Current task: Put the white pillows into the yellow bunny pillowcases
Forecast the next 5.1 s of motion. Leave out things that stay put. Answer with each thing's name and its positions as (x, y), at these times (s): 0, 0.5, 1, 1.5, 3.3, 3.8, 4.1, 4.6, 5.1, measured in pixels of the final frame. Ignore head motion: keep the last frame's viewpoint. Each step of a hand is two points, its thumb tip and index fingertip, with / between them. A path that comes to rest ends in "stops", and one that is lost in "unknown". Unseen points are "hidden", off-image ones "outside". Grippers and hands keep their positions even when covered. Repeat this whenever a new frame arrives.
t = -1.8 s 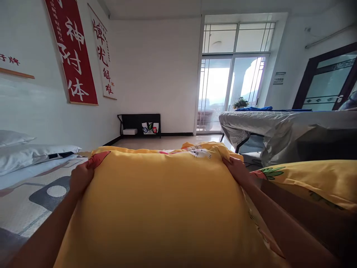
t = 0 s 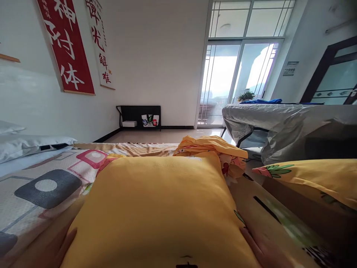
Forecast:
pillow in yellow bunny pillowcase: (161, 208) (161, 208) (161, 208) (161, 208) (152, 231) (144, 194) (140, 191) (151, 208) (155, 206)

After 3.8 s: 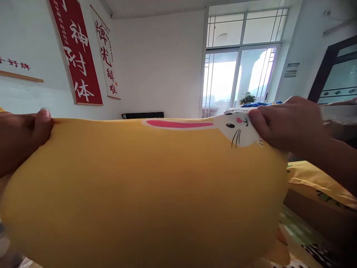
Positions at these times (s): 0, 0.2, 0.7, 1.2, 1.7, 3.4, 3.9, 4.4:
pillow in yellow bunny pillowcase: (151, 190) (147, 187) (156, 196) (161, 205) (164, 201) hidden outside (278, 158)
right hand: (246, 115)/(262, 127) (272, 97)/(277, 118) (232, 117)/(250, 126) (174, 173)/(174, 167) (191, 174)/(191, 168) unknown

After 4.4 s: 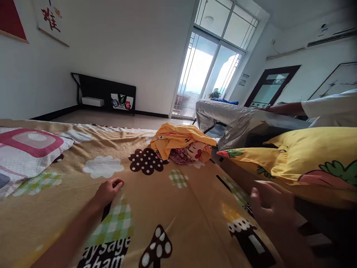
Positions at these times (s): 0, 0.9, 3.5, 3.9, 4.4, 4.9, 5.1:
empty yellow bunny pillowcase: (177, 138) (182, 137) hidden (112, 182) (116, 182) stops
right hand: (252, 183)/(249, 178) (179, 150)/(177, 147) (149, 191)/(136, 163) (139, 189)/(131, 170) (135, 197)/(125, 196) (135, 212)/(141, 206) (135, 206)/(141, 203)

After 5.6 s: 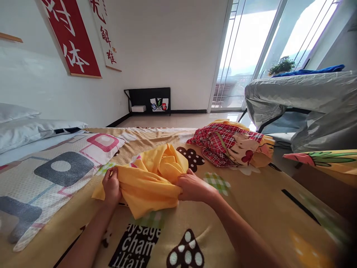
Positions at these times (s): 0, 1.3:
left hand: (117, 167)/(116, 171) (143, 183)/(136, 188)
right hand: (180, 197)/(182, 196) (173, 190)/(164, 175)

